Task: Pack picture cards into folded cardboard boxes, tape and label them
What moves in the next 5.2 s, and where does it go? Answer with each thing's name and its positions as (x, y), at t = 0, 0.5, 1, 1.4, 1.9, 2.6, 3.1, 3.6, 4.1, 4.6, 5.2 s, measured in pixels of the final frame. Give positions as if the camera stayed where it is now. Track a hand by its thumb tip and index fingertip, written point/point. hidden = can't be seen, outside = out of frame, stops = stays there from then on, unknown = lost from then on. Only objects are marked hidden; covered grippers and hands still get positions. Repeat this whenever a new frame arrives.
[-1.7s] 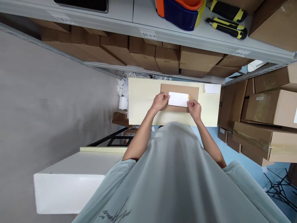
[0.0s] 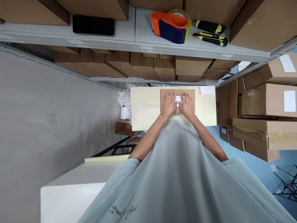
small labeled cardboard box: (178, 101) (178, 101) (178, 101) (178, 101) (183, 104) (216, 151) (226, 160) (225, 157) (218, 145) (217, 134) (218, 128)
left hand: (175, 101)/(174, 94) (173, 105)/(171, 96) (175, 108)/(171, 99) (170, 109)/(162, 102) (164, 112)/(164, 106) (211, 161)/(213, 148) (238, 171)/(234, 161) (240, 163)/(235, 159) (235, 144)/(232, 142) (231, 131)/(229, 129) (248, 146)/(248, 145)
right hand: (181, 102)/(182, 96) (184, 103)/(186, 95) (182, 104)/(182, 96) (191, 105)/(193, 98) (206, 115)/(204, 103) (237, 196)/(238, 175) (249, 201)/(244, 186) (256, 188)/(250, 178) (243, 163)/(237, 159) (236, 146)/(232, 145) (259, 160)/(250, 156)

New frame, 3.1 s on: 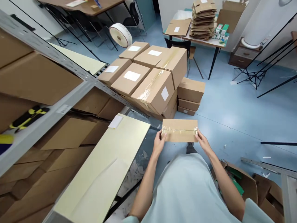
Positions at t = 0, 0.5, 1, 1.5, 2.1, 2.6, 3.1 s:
small labeled cardboard box: (180, 130) (189, 125) (186, 123) (183, 117) (180, 113) stops
left hand: (166, 134)/(164, 130) (181, 121)/(180, 121) (178, 113)/(177, 113) (175, 108)/(174, 108) (175, 105)/(176, 104) (155, 126)/(156, 127) (97, 196)/(103, 191)
right hand: (196, 135)/(194, 128) (204, 116)/(202, 114) (195, 113)/(195, 114) (188, 109)/(189, 110) (188, 101)/(188, 105) (172, 113)/(171, 115) (107, 172)/(113, 166)

